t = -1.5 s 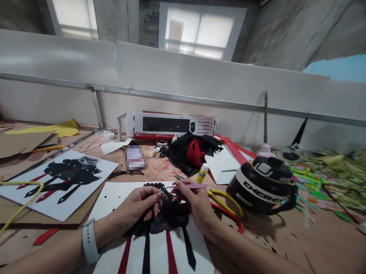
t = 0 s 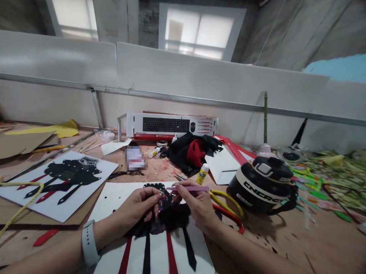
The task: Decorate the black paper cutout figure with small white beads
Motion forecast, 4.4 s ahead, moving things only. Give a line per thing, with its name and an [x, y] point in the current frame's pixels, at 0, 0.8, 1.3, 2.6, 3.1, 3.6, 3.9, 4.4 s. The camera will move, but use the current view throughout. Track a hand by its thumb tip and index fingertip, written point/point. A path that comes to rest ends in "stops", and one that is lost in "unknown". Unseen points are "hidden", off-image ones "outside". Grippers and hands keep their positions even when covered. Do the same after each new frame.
pink tweezers: [190, 189] [190, 189] [190, 189] [180, 187] stops
left hand: [164, 193]/[164, 200] [165, 195]/[163, 202] [165, 194]/[163, 202] [172, 240]/[176, 244] [172, 238]/[178, 243] [147, 187]/[155, 188] [149, 191]/[160, 193] [149, 192]/[159, 193]
right hand: [176, 185]/[175, 186] [176, 186]/[175, 187] [176, 186]/[175, 187] [169, 186]/[167, 189] stops

